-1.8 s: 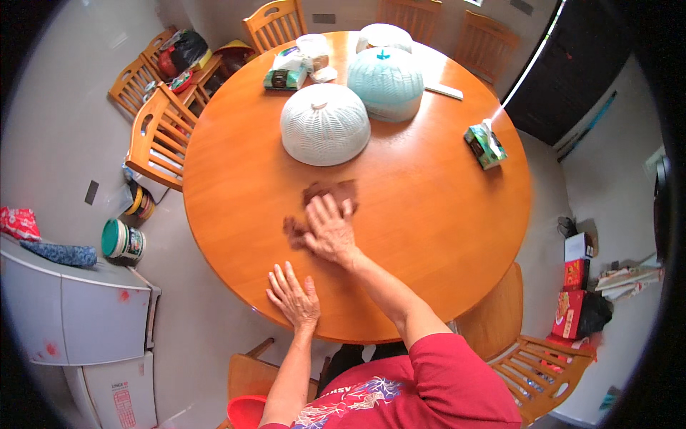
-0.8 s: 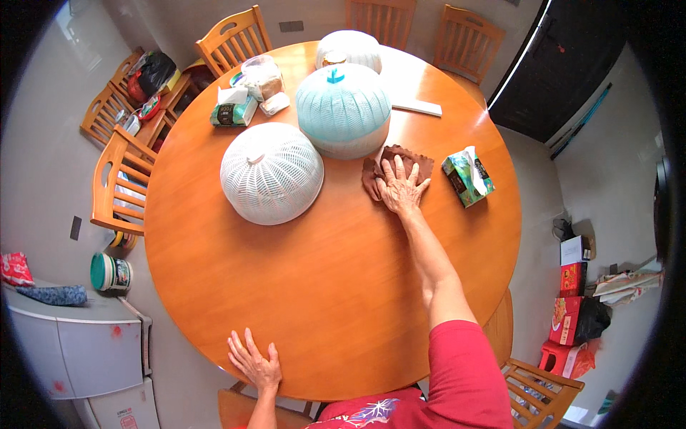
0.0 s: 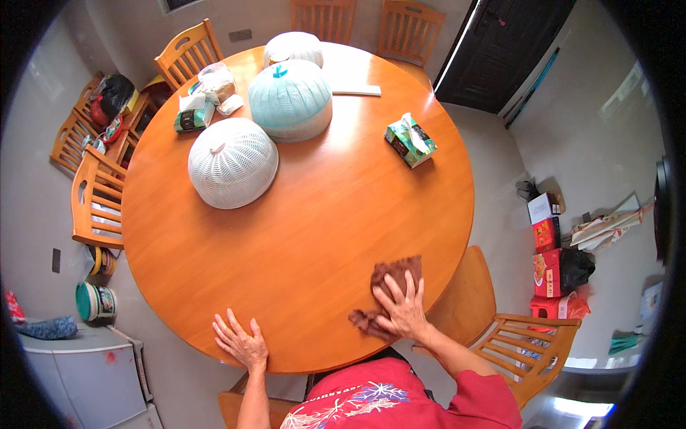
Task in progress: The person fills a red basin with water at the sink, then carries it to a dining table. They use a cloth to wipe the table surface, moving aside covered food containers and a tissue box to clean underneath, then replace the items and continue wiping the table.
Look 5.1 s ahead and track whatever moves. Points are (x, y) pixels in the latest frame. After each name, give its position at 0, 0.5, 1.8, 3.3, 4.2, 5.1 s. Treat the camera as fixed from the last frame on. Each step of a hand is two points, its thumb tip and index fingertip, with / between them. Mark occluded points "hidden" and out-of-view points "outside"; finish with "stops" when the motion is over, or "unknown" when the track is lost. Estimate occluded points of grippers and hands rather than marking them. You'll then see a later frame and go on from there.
brown wiping cloth: (391, 290) (355, 153) (187, 280) (162, 214) (253, 329) (445, 166)
left hand: (251, 323)/(227, 311) (248, 334)/(225, 320) (246, 331)/(218, 325) (214, 340)/(201, 346) (199, 343)/(197, 345) (393, 180)/(368, 154)
right hand: (376, 319)/(377, 290) (342, 168)/(344, 147) (200, 308)/(182, 288) (158, 238)/(152, 220) (274, 360)/(257, 347) (437, 182)/(443, 161)

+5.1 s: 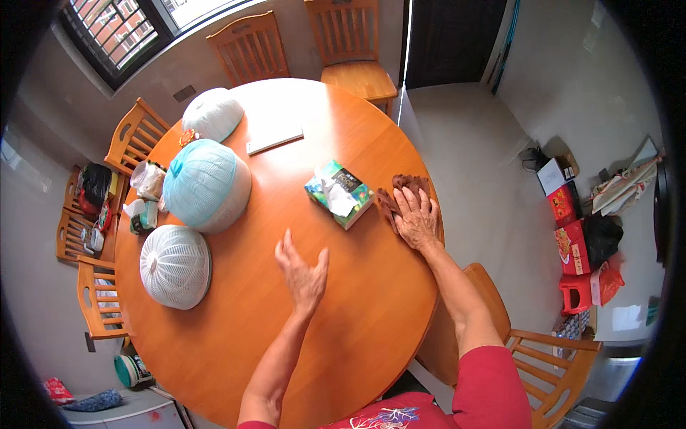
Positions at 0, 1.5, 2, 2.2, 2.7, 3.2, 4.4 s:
brown wiping cloth: (402, 197) (353, 149) (315, 253) (343, 318) (400, 204) (406, 188) (321, 292)
green tissue pack: (339, 194) (267, 336) (265, 329) (265, 332) (263, 336) (261, 333) (267, 325)
left hand: (323, 250)/(285, 230) (301, 346)/(263, 316) (299, 339)/(253, 312) (293, 339)/(237, 318) (291, 347)/(241, 323) (284, 345)/(240, 320) (296, 337)/(249, 314)
right hand: (397, 219)/(397, 193) (344, 165)/(349, 144) (322, 283)/(310, 262) (358, 343)/(343, 336) (403, 224)/(393, 208) (406, 205)/(413, 181) (316, 327)/(306, 304)

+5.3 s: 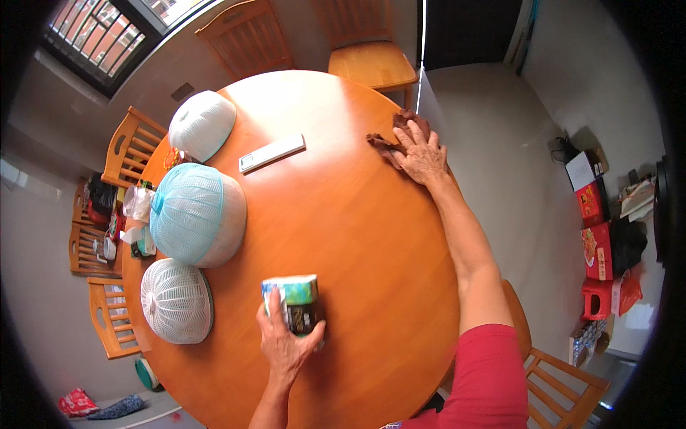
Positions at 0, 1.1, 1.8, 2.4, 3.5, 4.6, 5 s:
brown wiping cloth: (399, 134) (295, 303) (244, 293) (276, 398) (206, 362) (183, 345) (162, 296)
green tissue pack: (293, 304) (345, 242) stops
left hand: (320, 326)/(274, 289) (252, 355)/(226, 348) (251, 361)/(225, 353) (225, 389)/(213, 385) (230, 403)/(212, 401) (175, 363)/(161, 355) (174, 367)/(161, 358)
right hand: (396, 156)/(398, 132) (302, 335)/(285, 308) (249, 319)/(233, 299) (299, 419)/(277, 409) (222, 377)/(203, 367) (188, 362)/(177, 343) (163, 312)/(156, 295)

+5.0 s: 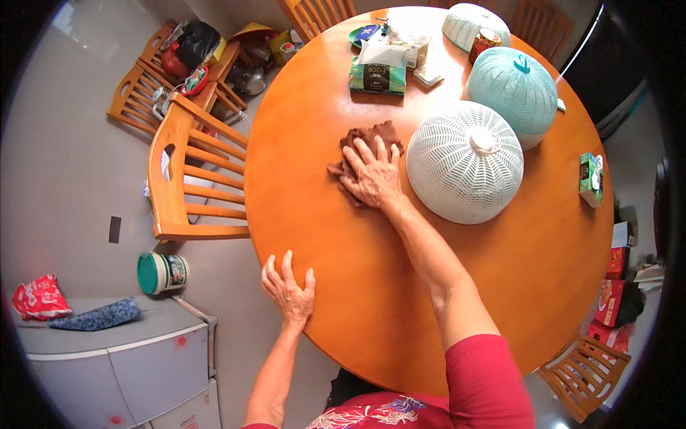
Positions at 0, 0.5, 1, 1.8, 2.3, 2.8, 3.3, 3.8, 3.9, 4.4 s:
brown wiping cloth: (364, 153) (341, 159) (383, 321) (307, 152) (332, 291) (288, 229) (279, 142) (281, 217) (296, 246) (355, 341)
left hand: (309, 273)/(288, 254) (319, 274)/(295, 253) (320, 271)/(300, 251) (314, 281)/(293, 260) (275, 265)/(269, 250) (255, 262)/(274, 253) (296, 277)/(276, 259) (259, 266)/(264, 260) (261, 267)/(259, 258) (287, 283)/(285, 270)
right hand: (345, 176)/(348, 148) (319, 190)/(318, 168) (353, 346)/(356, 324) (286, 184)/(284, 160) (311, 325)/(306, 304) (270, 261)/(262, 240) (256, 173)/(255, 151) (265, 254)/(261, 233) (276, 282)/(273, 260) (341, 358)/(343, 340)

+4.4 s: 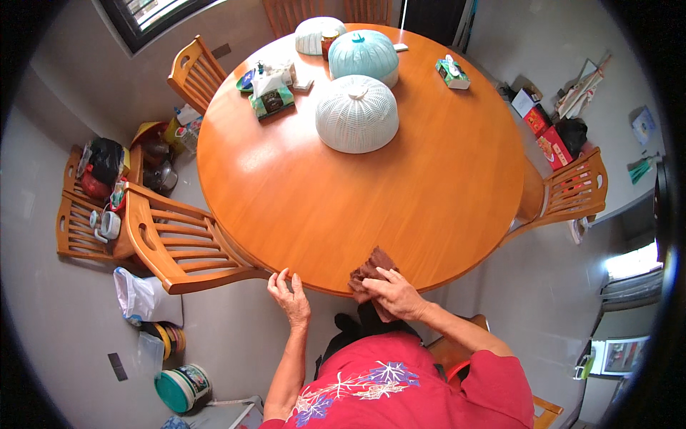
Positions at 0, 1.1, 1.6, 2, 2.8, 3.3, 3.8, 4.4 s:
brown wiping cloth: (373, 275) (404, 154) (387, 110) (402, 104) (361, 164) (353, 225) (357, 159) (296, 204)
white mesh food cover: (357, 114) (357, 114) (354, 120) (360, 104) (343, 210) (339, 209) (336, 207) (329, 200)
left hand: (294, 276)/(286, 270) (346, 138)/(328, 118) (365, 115)/(329, 96) (365, 122)/(331, 88) (349, 230)/(320, 200) (343, 227)/(328, 198) (361, 225)/(348, 199) (371, 233)/(359, 210)
right hand: (375, 296)/(365, 282) (408, 155)/(408, 149) (387, 112)/(385, 110) (402, 111)/(399, 109) (363, 181)/(360, 168) (370, 244)/(364, 230) (367, 162)/(363, 159) (287, 226)/(285, 225)

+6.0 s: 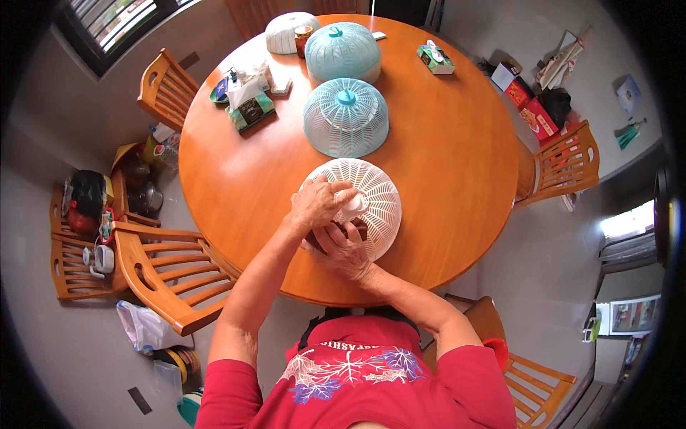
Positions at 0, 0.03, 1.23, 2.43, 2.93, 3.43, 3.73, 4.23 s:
brown wiping cloth: (343, 231) (343, 232) (408, 201) (508, 161) (504, 166) (357, 211) (381, 173) (320, 200)
white mesh food cover: (350, 210) (350, 211) (352, 214) (444, 158) stops
small blue mesh food cover: (345, 118) (345, 118) (345, 118) (344, 117) (334, 161) (345, 211) stops
left hand: (356, 198)/(350, 186) (358, 201)/(351, 187) (346, 231)/(302, 202) (330, 100)/(319, 104) (301, 156)/(296, 164) (358, 230)/(349, 221) (365, 227)/(353, 225) (371, 233)/(355, 228)
right hand: (316, 248)/(309, 234) (316, 251)/(309, 238) (404, 212)/(408, 213) (504, 167)/(506, 164) (500, 175)/(503, 166) (371, 220)/(366, 203) (387, 185)/(385, 180) (324, 200)/(318, 197)

